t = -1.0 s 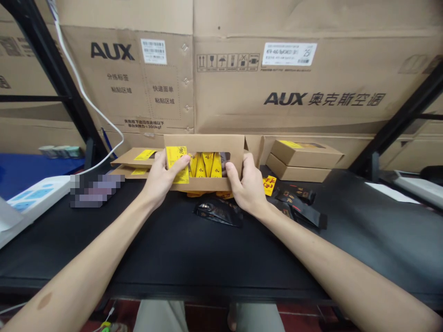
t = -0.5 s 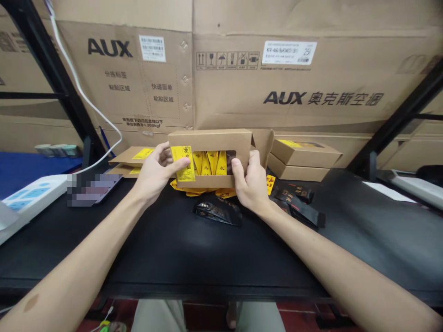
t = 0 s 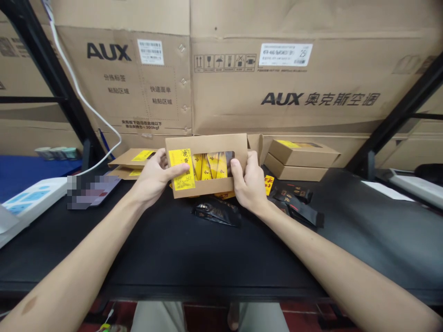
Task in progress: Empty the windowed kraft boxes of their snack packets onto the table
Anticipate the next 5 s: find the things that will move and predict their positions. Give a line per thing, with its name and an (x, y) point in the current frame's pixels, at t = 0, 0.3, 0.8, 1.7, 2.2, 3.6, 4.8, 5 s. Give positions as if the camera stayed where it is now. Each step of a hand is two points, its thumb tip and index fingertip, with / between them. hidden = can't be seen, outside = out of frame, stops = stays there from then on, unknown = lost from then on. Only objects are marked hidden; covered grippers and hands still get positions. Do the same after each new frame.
windowed kraft box with yellow label: (208, 164) (207, 165) (207, 164) (212, 162) (210, 162) (216, 154) (257, 95) (256, 88)
bunch of yellow snack packets: (210, 166) (210, 166) (210, 165) (215, 165) (213, 164) (218, 156) (234, 160) (234, 165)
left hand: (193, 165)/(181, 152) (190, 162)/(181, 151) (190, 163)/(175, 148) (173, 144)/(182, 150) (164, 137)/(168, 139) (169, 142)/(179, 136) (180, 154)/(178, 152) (180, 155)/(178, 152)
right hand: (231, 159)/(236, 159) (231, 158)/(235, 160) (231, 159)/(236, 160) (237, 156)/(241, 157) (239, 157)/(241, 157) (238, 146)/(243, 146) outside/(284, 70) outside/(291, 64)

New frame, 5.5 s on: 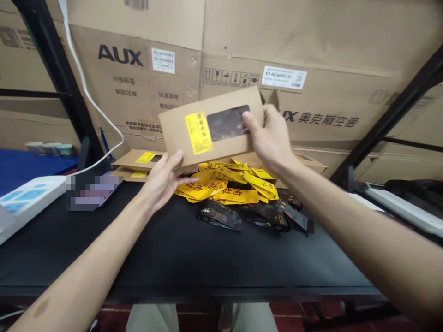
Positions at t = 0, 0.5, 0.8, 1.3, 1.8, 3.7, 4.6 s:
windowed kraft box with yellow label: (219, 126) (232, 158) (236, 160) (231, 156) (225, 156) (164, 155) (164, 173)
left hand: (186, 150)/(189, 151) (191, 162)/(190, 152) (190, 160)/(184, 144) (178, 154)/(180, 148) (185, 158)/(188, 148) (156, 150)/(124, 129) (177, 181)/(176, 173)
right hand: (240, 110)/(245, 116) (237, 159)/(250, 147) (240, 159)/(251, 144) (237, 163)/(247, 148) (231, 167)/(244, 149) (231, 170)/(237, 153) (230, 172)/(233, 155)

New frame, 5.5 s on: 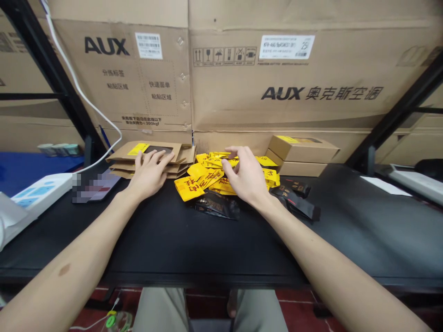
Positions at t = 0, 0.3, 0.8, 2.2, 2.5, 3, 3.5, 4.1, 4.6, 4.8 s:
windowed kraft box with yellow label: (304, 148) (304, 148) (304, 148) (280, 126) (213, 130) (187, 138) (190, 145) (193, 152) stops
bunch of yellow snack packets: hidden hidden hidden (287, 116) (220, 121) (195, 137) (194, 146) (194, 152) stops
left hand: (166, 170)/(172, 155) (165, 167)/(174, 159) (165, 170)/(172, 154) (181, 158)/(185, 157) (181, 143)/(182, 143) (175, 147)/(173, 137) (169, 152)/(169, 134) (175, 147)/(173, 141) (177, 150)/(174, 145) (178, 150)/(174, 147)
right hand: (224, 161)/(223, 151) (224, 159)/(223, 151) (252, 137)/(250, 130) (272, 147)/(280, 121) (220, 158)/(206, 137) (204, 174)/(198, 153) (233, 155)/(231, 142) (232, 158)/(232, 146) (234, 157)/(235, 140) (239, 156)/(239, 136)

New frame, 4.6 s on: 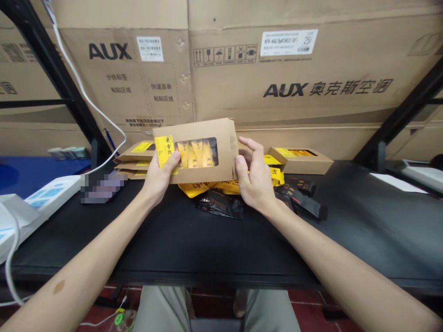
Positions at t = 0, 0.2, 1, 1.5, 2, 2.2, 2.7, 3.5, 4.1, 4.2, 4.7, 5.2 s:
windowed kraft box with yellow label: (195, 151) (194, 152) (185, 147) (202, 156) (203, 155) (202, 154) (204, 154) (204, 157) (208, 154) (208, 154) (207, 152) (206, 157)
bunch of yellow snack packets: (195, 153) (195, 154) (187, 147) (201, 158) (204, 158) (204, 159) (206, 161) (206, 160) (211, 156) (211, 157) (210, 155) (208, 159)
left hand: (180, 150)/(177, 146) (181, 151)/(177, 147) (175, 147)/(162, 143) (189, 154)/(175, 148) (191, 156)/(179, 142) (192, 158)/(180, 143) (193, 162)/(180, 146) (192, 163)/(180, 144) (153, 132)/(171, 136) (152, 132)/(172, 138) (149, 135)/(165, 135) (150, 135)/(162, 133)
right hand: (237, 156)/(237, 139) (242, 155)/(241, 135) (236, 157)/(228, 140) (219, 163)/(224, 151) (222, 162)/(226, 158) (224, 162)/(227, 157) (225, 162)/(230, 155) (227, 163)/(233, 157) (234, 157)/(238, 151) (233, 157)/(238, 151) (231, 159)/(236, 151) (229, 160)/(233, 152)

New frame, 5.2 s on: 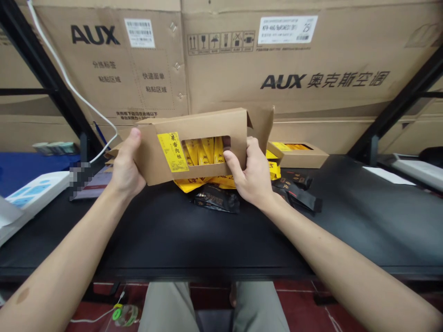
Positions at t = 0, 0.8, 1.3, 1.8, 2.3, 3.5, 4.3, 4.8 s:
windowed kraft box with yellow label: (201, 148) (205, 146) (201, 143) (200, 143) (217, 123) (263, 80) (256, 62) (216, 127)
bunch of yellow snack packets: (204, 151) (206, 149) (202, 151) (199, 152) (219, 129) (245, 142) (261, 160) (261, 160)
left hand: (140, 125)/(154, 125) (157, 135)/(166, 133) (137, 127)/(165, 121) (146, 133)/(159, 121) (175, 115)/(190, 115) (176, 129)/(175, 139) (185, 139)/(182, 142) (189, 137)/(192, 133)
right hand: (225, 152)/(229, 145) (226, 153)/(227, 142) (222, 156)/(224, 143) (219, 158)/(222, 149) (239, 118)/(240, 111) (267, 45)/(291, 44) (275, 31)/(285, 37) (234, 108)/(236, 116)

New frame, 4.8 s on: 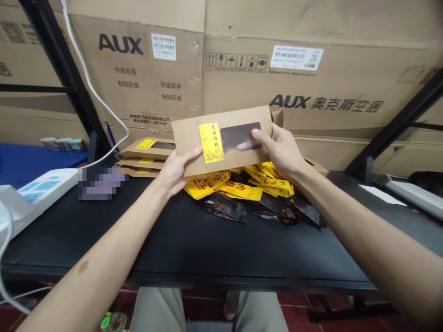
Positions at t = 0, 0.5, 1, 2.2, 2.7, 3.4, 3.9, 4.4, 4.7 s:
windowed kraft box with yellow label: (231, 139) (239, 153) (235, 140) (190, 127) (162, 147) (159, 165) (159, 164) (158, 165) (159, 161)
left hand: (206, 147)/(207, 142) (211, 156)/(207, 148) (204, 147)/(192, 139) (171, 135)/(166, 128) (158, 139)/(117, 121) (184, 167)/(180, 164) (183, 168)/(182, 165) (192, 171)/(181, 166) (190, 169)/(181, 162)
right hand: (252, 125)/(249, 131) (256, 149)/(265, 140) (246, 158)/(265, 139) (259, 154)/(271, 135) (255, 158)/(253, 149) (247, 163)/(243, 163) (243, 166)/(240, 168) (242, 168)/(239, 170) (240, 167)/(238, 171)

